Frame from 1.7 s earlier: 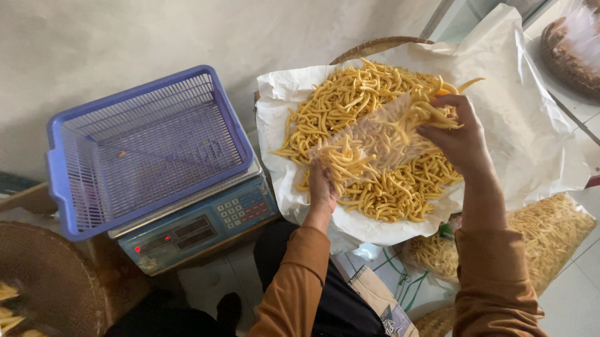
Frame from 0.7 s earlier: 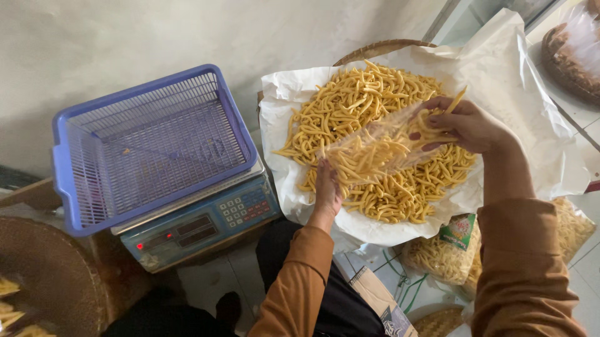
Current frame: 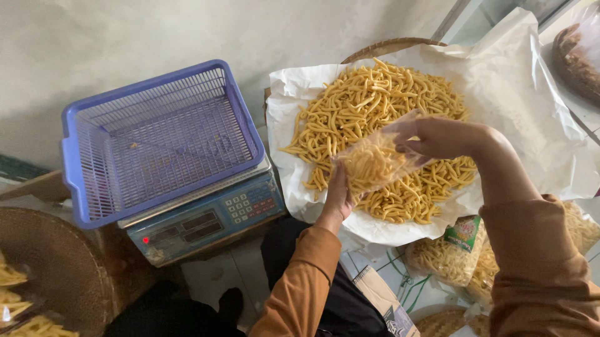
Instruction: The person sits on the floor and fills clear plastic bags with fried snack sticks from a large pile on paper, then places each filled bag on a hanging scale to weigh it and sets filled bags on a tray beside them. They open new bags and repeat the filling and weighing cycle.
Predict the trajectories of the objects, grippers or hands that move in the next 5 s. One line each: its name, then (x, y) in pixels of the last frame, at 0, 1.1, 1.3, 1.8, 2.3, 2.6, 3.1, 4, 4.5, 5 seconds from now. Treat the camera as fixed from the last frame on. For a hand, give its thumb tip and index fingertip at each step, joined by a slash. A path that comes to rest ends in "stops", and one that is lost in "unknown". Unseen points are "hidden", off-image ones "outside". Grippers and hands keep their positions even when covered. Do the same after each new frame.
clear plastic bag of snack sticks: (377, 157) (379, 144) (382, 144) (384, 146) (380, 146) (378, 153) (386, 153) (389, 137) (393, 141) (390, 150)
handful of yellow snack sticks: hidden hidden (404, 176) (488, 99) (437, 115) (414, 132) hidden hidden hidden hidden
handful of yellow snack sticks: hidden hidden hidden hidden hidden hidden hidden hidden (480, 120) (421, 132)
left hand: (339, 150)/(358, 146) (343, 153)/(344, 144) (345, 153)/(343, 142) (348, 151)/(342, 140) (346, 149)/(344, 140) (354, 156)/(351, 144) (358, 157)/(355, 138) (348, 156)/(352, 138) (361, 157)/(354, 136) (364, 161)/(352, 138)
right hand: (395, 144)/(383, 135) (381, 194)/(394, 167) (389, 185)/(398, 165) (467, 107)/(495, 83) (429, 132)/(437, 101) (409, 145)/(399, 121) (418, 137)/(409, 125) (364, 187)/(379, 161) (463, 124)/(472, 113) (428, 137)/(423, 116)

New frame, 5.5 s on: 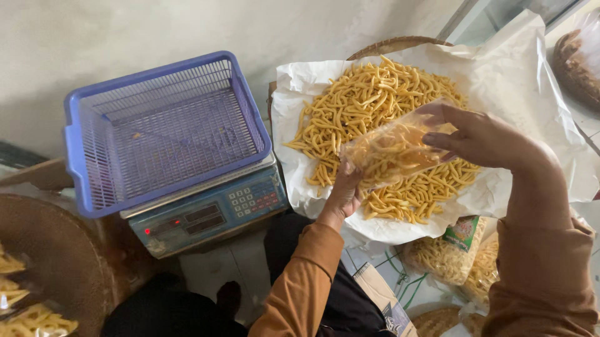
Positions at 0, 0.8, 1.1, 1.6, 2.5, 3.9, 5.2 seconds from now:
clear plastic bag of snack sticks: (394, 150) (205, 110) (181, 152) (187, 154) stops
left hand: (366, 161)/(361, 136) (216, 222)/(234, 210) (131, 248)/(139, 239) (126, 253)/(133, 247) (119, 262)/(125, 256) (129, 257)/(134, 253) (118, 264)/(126, 259)
right hand: (423, 139)/(419, 111) (251, 168)/(173, 150) (194, 176)/(144, 169) (229, 141)/(217, 143) (366, 182)/(384, 150) (275, 183)/(265, 165) (369, 179)/(374, 167)

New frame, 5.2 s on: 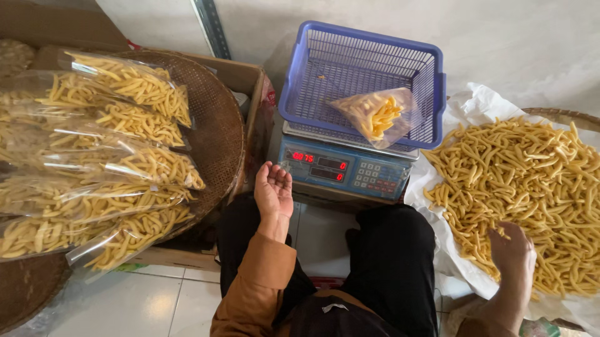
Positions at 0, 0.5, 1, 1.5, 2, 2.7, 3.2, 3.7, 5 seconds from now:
clear plastic bag of snack sticks: (378, 116) (382, 114) (328, 65) (182, 94) (146, 92) stops
left hand: (263, 166)/(268, 165) (366, 138)/(384, 127) (310, 33)/(303, 25) (132, 70)/(130, 79) (142, 121)/(110, 101) (403, 196)/(403, 189) (485, 263)/(486, 256) (480, 258)/(478, 250) (471, 261)/(470, 252)
right hand: (489, 228)/(502, 220) (460, 224)/(469, 222) (461, 227)/(466, 225) (459, 227)/(462, 224) (460, 226)/(464, 226) outside (442, 288)/(461, 279) (453, 287)/(459, 274) (483, 290)/(491, 294)

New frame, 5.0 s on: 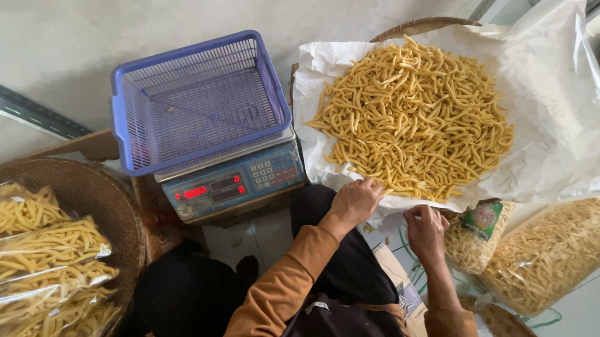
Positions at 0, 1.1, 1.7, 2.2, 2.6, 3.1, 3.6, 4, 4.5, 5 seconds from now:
clear plastic bag: hidden (434, 214) (418, 212) (412, 214) (413, 221) (411, 213) (407, 221) (401, 220) (397, 222) (393, 218)
left hand: (381, 198)/(378, 190) (420, 193)/(426, 178) (417, 191)/(406, 188) (409, 201)/(406, 197) (414, 206)/(393, 206) (403, 203)/(410, 198) (395, 209)/(408, 205) (393, 205)/(400, 203) (391, 204)/(397, 202) (395, 224)/(402, 205)
right hand: (407, 215)/(414, 214) (457, 188)/(463, 180) (437, 178)/(443, 169) (423, 188)/(429, 178) (427, 183)/(427, 177) (444, 161)/(447, 161) (432, 153)/(443, 148) (423, 152)/(433, 149) (418, 150)/(428, 146) (396, 167)/(404, 165)

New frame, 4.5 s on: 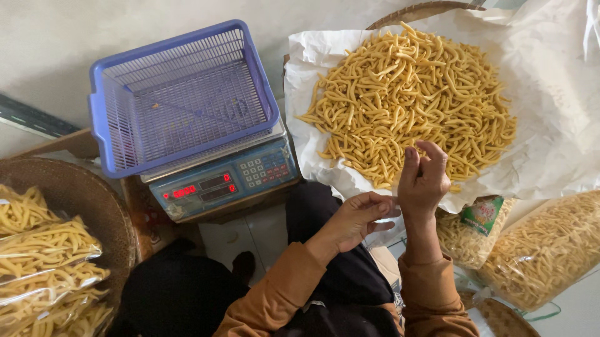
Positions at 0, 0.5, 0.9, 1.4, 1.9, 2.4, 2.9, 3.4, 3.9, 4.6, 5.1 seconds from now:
clear plastic bag: (389, 223) (384, 219) (403, 163) (397, 159) (403, 170) (409, 168) (442, 190) (387, 174) (388, 167) (384, 143) (382, 128)
left hand: (384, 204)/(390, 201) (387, 225)/(394, 204) (378, 197)/(388, 171) (382, 186)/(381, 182) (415, 211)/(418, 200) (423, 223)/(422, 220) (421, 257)/(416, 215) (353, 147)/(355, 121) (376, 128)/(373, 108) (316, 113)/(328, 104) (308, 112)/(334, 105)
right hand: (411, 149)/(421, 144) (387, 167)/(394, 166) (435, 219)/(453, 215) (388, 211)/(390, 200) (429, 230)/(435, 218) (435, 212)/(436, 189) (457, 170)/(443, 147) (364, 171)/(358, 146) (370, 159)/(376, 130) (516, 139)/(516, 132) (433, 127)/(473, 107)

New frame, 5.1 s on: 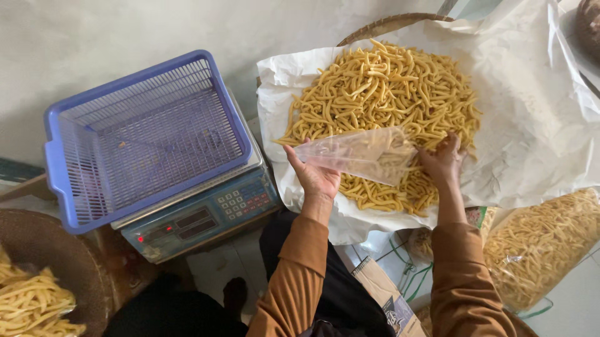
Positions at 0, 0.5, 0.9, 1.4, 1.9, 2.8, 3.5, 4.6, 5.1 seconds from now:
clear plastic bag: (361, 154) (364, 145) (361, 145) (360, 141) (346, 134) (359, 139) (365, 141) (367, 138) (376, 134)
handful of yellow snack sticks: (431, 142) (449, 134) (418, 135) (387, 126) hidden hidden hidden hidden hidden
handful of yellow snack sticks: hidden hidden hidden hidden hidden hidden (443, 149) (428, 118) hidden
left hand: (283, 145)/(310, 132) (289, 144)/(303, 131) (287, 143)/(305, 129) (290, 141)/(313, 129) (284, 146)/(315, 128) (283, 151)/(313, 132) (290, 145)/(319, 130) (289, 140)/(320, 129) (324, 130)/(347, 141)
right hand: (413, 146)/(451, 123) (446, 136)/(452, 122) (427, 157)/(421, 142) (399, 159)/(381, 132) (385, 137)/(375, 122) (374, 191)/(406, 150) (425, 155)/(434, 138) (416, 131)/(418, 110) (406, 123)/(395, 95)

